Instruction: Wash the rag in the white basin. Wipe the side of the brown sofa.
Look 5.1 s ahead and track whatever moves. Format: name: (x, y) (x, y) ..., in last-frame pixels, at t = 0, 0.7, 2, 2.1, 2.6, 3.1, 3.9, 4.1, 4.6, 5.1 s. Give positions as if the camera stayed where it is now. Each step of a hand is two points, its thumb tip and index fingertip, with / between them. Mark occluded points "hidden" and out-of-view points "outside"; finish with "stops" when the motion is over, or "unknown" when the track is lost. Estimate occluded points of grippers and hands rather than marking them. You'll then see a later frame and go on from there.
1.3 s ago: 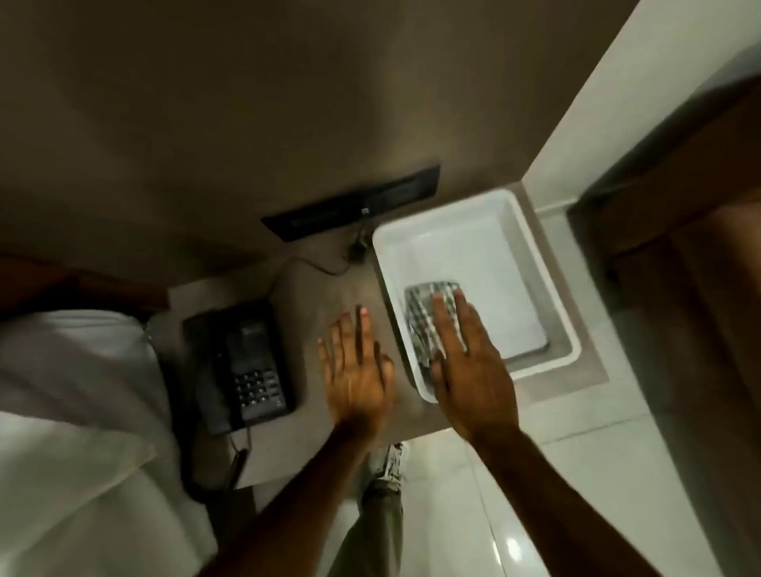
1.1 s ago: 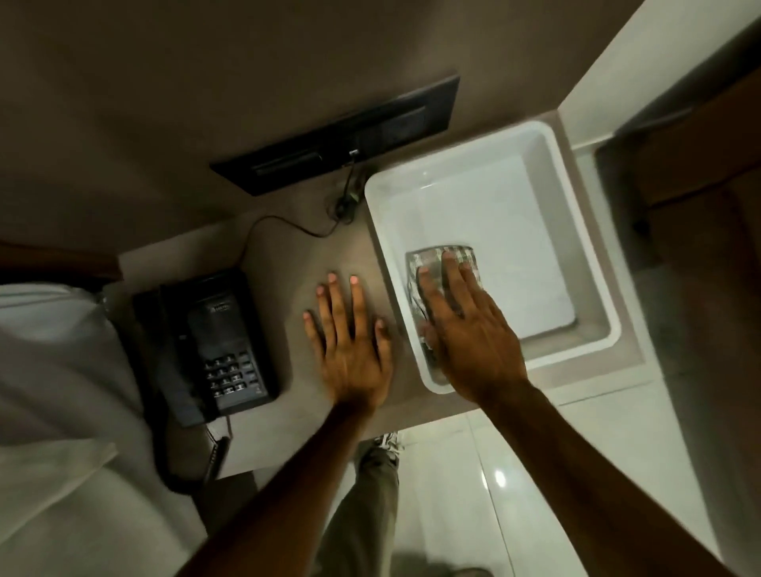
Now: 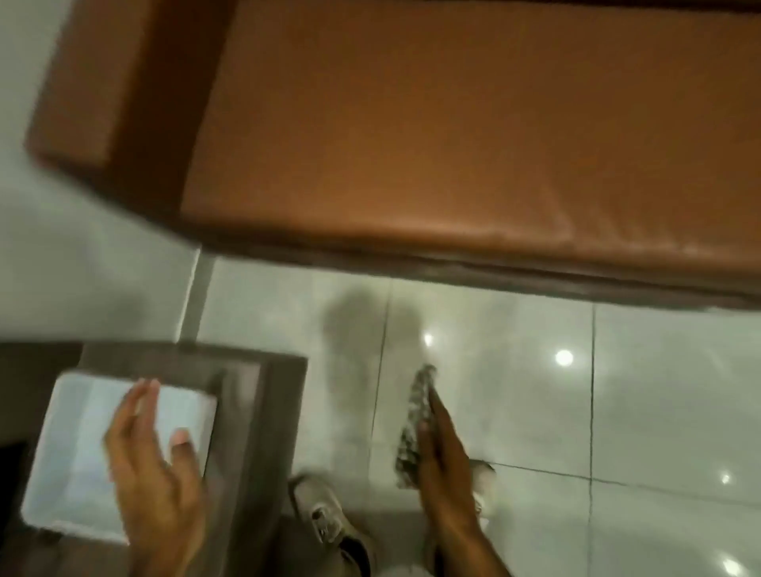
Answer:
grey and white checkered rag: (415, 426) (467, 280) (514, 287) (504, 283) (530, 285) (551, 283) (630, 297) (531, 281) (438, 276) (428, 270)
left hand: (181, 412)/(165, 366) (582, 257)/(626, 241) (730, 273)/outside (731, 279)/outside (722, 276)/outside (720, 274)/outside (717, 274)/outside (719, 276)/outside (591, 266)/(639, 239) (594, 267)/(642, 241)
right hand: (419, 414)/(426, 380) (476, 289)/(480, 286) (526, 293)/(525, 297) (523, 289)/(518, 295) (543, 290)/(544, 298) (569, 287)/(570, 292) (638, 296)/(632, 300) (554, 283)/(549, 292) (451, 276)/(463, 288) (429, 266)/(456, 278)

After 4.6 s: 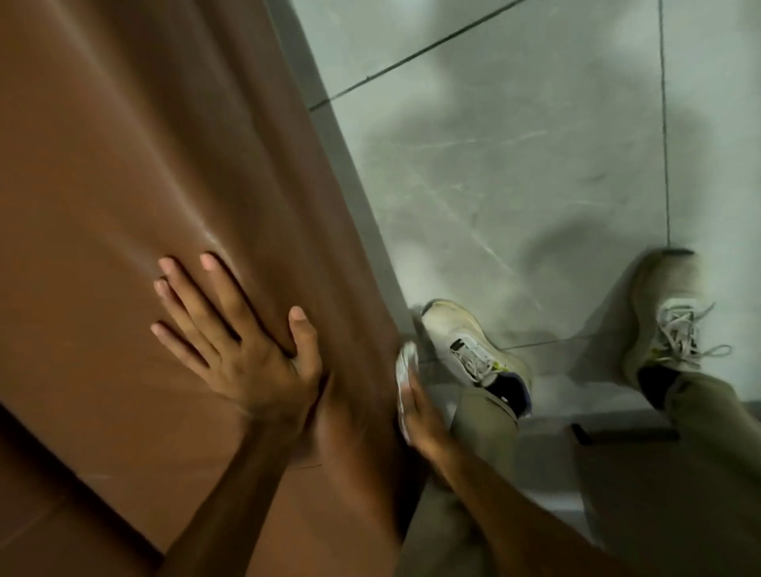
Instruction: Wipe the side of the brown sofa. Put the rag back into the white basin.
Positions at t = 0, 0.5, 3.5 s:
grey and white checkered rag: (405, 388) (407, 429) outside
left hand: (284, 304)/(193, 267) (283, 301)/(194, 264) outside
right hand: (399, 373)/(405, 341) (401, 425)/(401, 390) outside

